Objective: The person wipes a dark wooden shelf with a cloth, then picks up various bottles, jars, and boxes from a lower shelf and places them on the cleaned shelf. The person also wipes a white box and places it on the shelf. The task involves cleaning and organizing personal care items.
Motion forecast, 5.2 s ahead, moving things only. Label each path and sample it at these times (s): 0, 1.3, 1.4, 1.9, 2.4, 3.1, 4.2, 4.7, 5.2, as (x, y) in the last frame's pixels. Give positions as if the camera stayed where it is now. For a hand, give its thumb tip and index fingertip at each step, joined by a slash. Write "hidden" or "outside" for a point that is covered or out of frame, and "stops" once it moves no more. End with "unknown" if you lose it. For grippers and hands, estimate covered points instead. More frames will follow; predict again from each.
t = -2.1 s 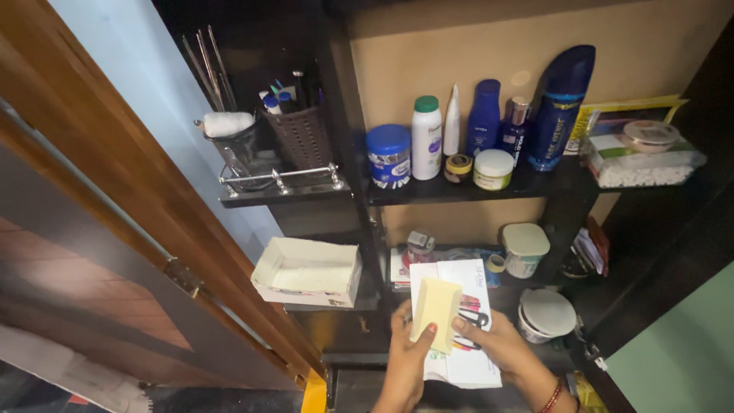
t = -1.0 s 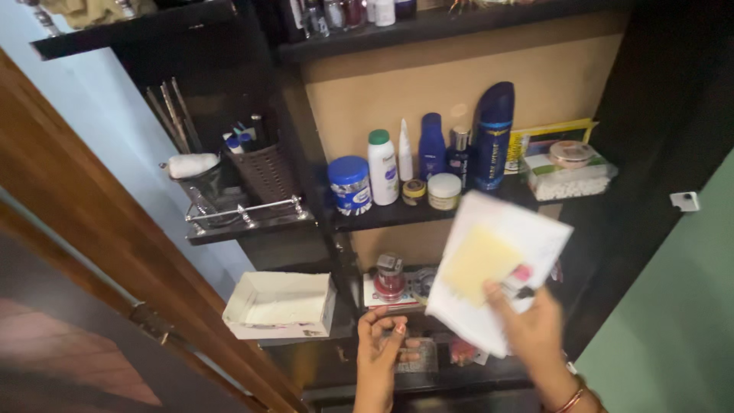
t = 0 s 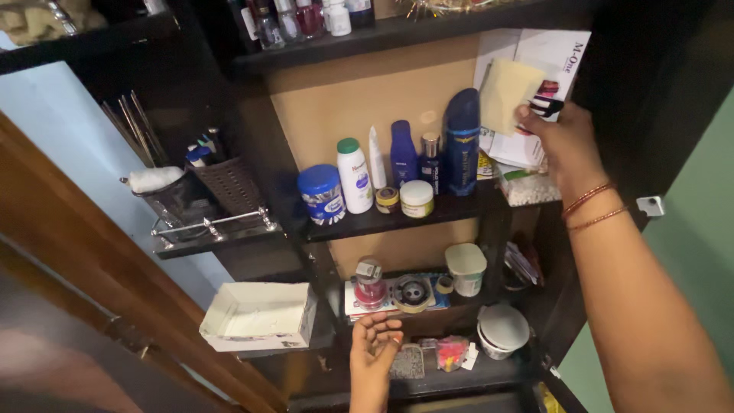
bunch of white hair clip cards with yellow packet: (528, 94) (486, 104) (483, 105) (472, 107) (444, 119) (440, 111) (440, 111) hidden hidden
white open cardboard box: (259, 317) (259, 317) (259, 317) (259, 317) (259, 317) (259, 317) (259, 316) (212, 344) (208, 358)
beige checked cloth: hidden hidden hidden hidden hidden (521, 156) (338, 320) (333, 343) (263, 303)
left hand: (397, 338)/(383, 316) (480, 205)/(473, 169) (473, 205)/(467, 167) (476, 205)/(465, 167) (476, 205)/(461, 169) (473, 205)/(455, 171) (230, 336)/(242, 334) (201, 381)/(173, 381) (196, 400)/(165, 390)
right hand: (519, 111)/(522, 101) (503, 116)/(501, 110) (500, 120)/(497, 113) (505, 114)/(501, 122) (481, 128)/(487, 125) (508, 115)/(514, 117) (358, 329)/(341, 321) (341, 339)/(335, 325) (276, 325)/(267, 293)

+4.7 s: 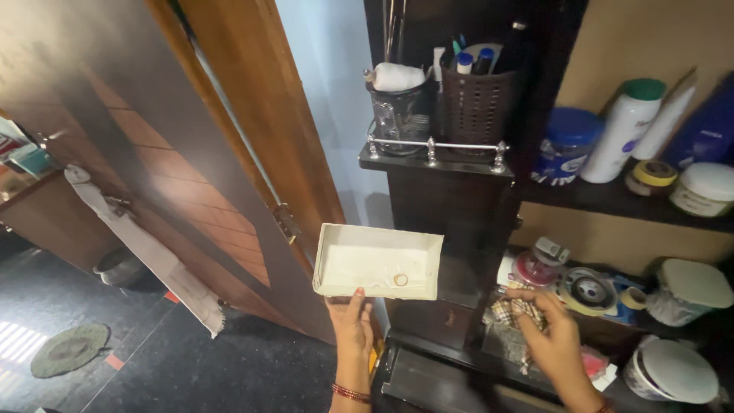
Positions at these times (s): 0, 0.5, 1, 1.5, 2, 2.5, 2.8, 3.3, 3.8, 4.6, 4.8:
white open cardboard box: (378, 263) (373, 274) (366, 279) (376, 282) (381, 281) (397, 274) (401, 266) (409, 266) (409, 271) (401, 280) (399, 280)
beige checked cloth: (513, 315) (443, 244) (447, 254) stops
small ring and cotton swabs: (399, 280) (399, 280) (399, 280) hidden hidden hidden (404, 295) hidden hidden hidden hidden
left hand: (362, 291)/(333, 279) (359, 307)/(330, 286) (351, 307)/(329, 286) (366, 307)/(345, 285) (374, 309)/(343, 280) (387, 308)/(356, 277) (381, 294)/(361, 271) (388, 290)/(368, 269) (394, 298)/(368, 272) (390, 307)/(363, 273) (389, 307)/(360, 274)
right hand: (519, 314)/(513, 296) (444, 269)/(444, 234) (413, 302)/(396, 286) (416, 303)/(408, 293) (427, 306)/(417, 284) (411, 307)/(393, 294) (414, 296)/(402, 289) (391, 306)/(405, 293) (430, 277)/(430, 272) (433, 308)/(433, 299) (435, 307)/(441, 302)

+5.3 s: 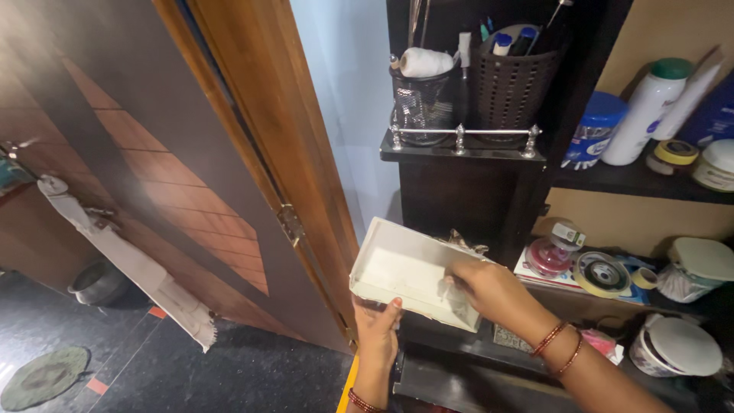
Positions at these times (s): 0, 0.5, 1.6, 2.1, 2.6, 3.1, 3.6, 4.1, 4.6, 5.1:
white open cardboard box: (420, 275) (301, 289) (377, 284) (414, 279) (410, 280) (396, 293) (361, 302) (341, 303) (313, 269) (366, 269)
small ring and cotton swabs: hidden (418, 279) hidden (474, 306) (616, 307) (612, 301) hidden hidden hidden hidden
left hand: (401, 296)/(368, 271) (291, 320)/(260, 318) (366, 317)/(328, 293) (398, 312)/(361, 287) (394, 314)/(358, 295) (385, 326)/(348, 314) (354, 338)/(313, 332) (335, 339)/(299, 344) (336, 310)/(292, 300) (360, 303)/(354, 270)
right hand: (458, 283)/(453, 277) (421, 272)/(421, 272) (406, 323)/(403, 321) (474, 300)/(470, 299) (622, 290)/(610, 299) (599, 308)/(598, 307) (583, 272)/(581, 266) (589, 271)/(588, 256) (484, 297)/(480, 279) (448, 280)/(449, 266)

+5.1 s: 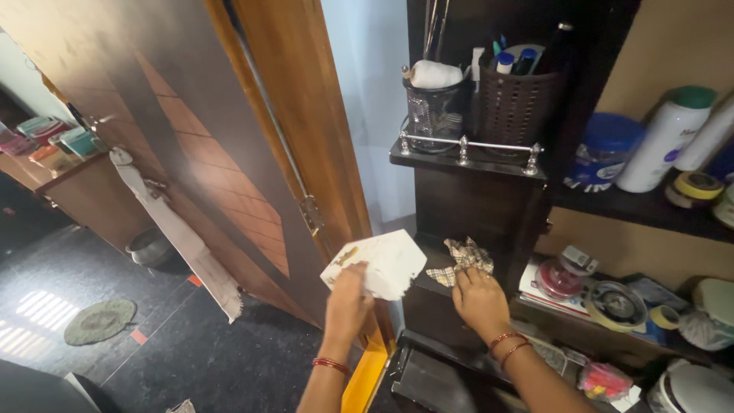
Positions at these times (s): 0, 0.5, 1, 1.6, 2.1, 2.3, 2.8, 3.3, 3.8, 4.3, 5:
white open cardboard box: (376, 264) (371, 254) (359, 242) (367, 273) (408, 288) (392, 271) (398, 252) (302, 288) (314, 300) (327, 299) (301, 336)
beige checked cloth: (462, 262) (462, 262) (462, 262) (448, 268) (387, 260) (389, 309) (388, 289) (476, 268) (427, 244) (484, 261) (433, 292)
left hand: (367, 295)/(365, 263) (352, 286)/(340, 254) (356, 280)/(329, 258) (336, 267)/(331, 256) (381, 269)/(371, 245) (368, 265)/(354, 239) (377, 253)/(351, 229) (287, 299)/(254, 290) (295, 309)/(267, 297) (309, 306)/(281, 290) (278, 352)/(247, 343)
right hand: (456, 285)/(458, 272) (458, 284)/(460, 271) (457, 284)/(460, 272) (461, 270)/(455, 255) (400, 294)/(379, 272) (406, 322)/(401, 317) (397, 314)/(386, 302) (464, 279)/(472, 261) (428, 255)/(421, 239) (481, 273)/(491, 270) (449, 283)/(438, 271)

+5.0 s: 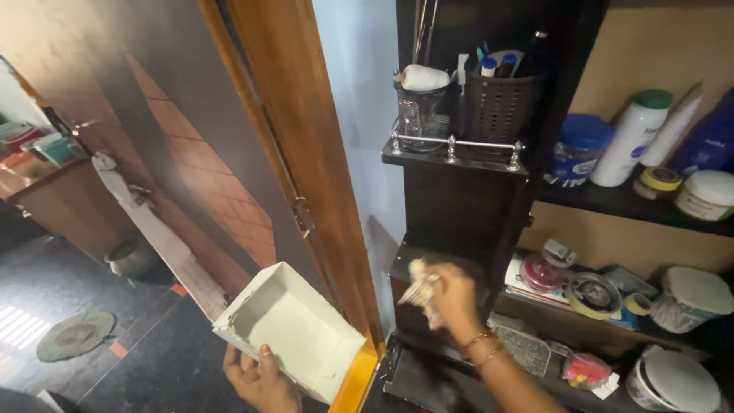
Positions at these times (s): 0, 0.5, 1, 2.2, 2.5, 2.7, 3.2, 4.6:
white open cardboard box: (291, 333) (282, 398) outside (253, 322) (275, 318) (274, 320) (254, 327) (284, 321)
beige checked cloth: (422, 289) (461, 285) (436, 272) (458, 254) (469, 259) (467, 270) (429, 261) (458, 261)
left hand: (268, 349)/(236, 340) outside outside (218, 335)/(192, 326) (245, 328)/(223, 316) (242, 329)/(223, 317) (229, 343)/(220, 329) (249, 327)/(233, 316)
right hand: (437, 280)/(427, 268) (437, 303)/(453, 279) (410, 294)/(434, 263) (458, 266)/(466, 265) (471, 272)/(476, 268) (464, 289)/(476, 275) (437, 280)/(437, 263) (444, 273)/(463, 262)

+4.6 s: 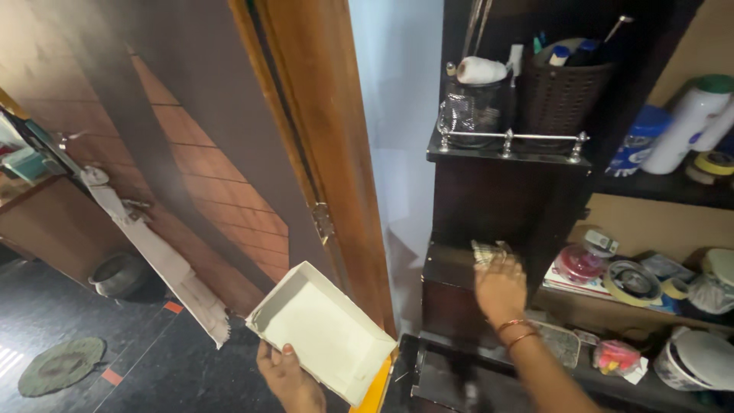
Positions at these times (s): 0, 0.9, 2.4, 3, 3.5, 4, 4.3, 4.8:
white open cardboard box: (322, 334) (442, 298) (394, 273) (278, 312) (255, 318) (267, 307) (282, 302) (273, 313)
beige checked cloth: (491, 255) (414, 329) (513, 252) (497, 261) (448, 250) (494, 254) (501, 290) (488, 252)
left hand: (288, 345)/(267, 335) (392, 312)/(387, 300) (359, 309)/(366, 293) (260, 359)/(263, 338) (257, 367)/(231, 354) (254, 352)/(237, 336) (254, 334)/(249, 317) (245, 349)/(243, 328)
right hand: (478, 268)/(494, 256) (418, 354)/(416, 331) (522, 278)/(519, 239) (481, 280)/(494, 262) (439, 262)/(455, 254) (485, 266)/(505, 260) (503, 305)/(513, 293) (471, 260)/(499, 250)

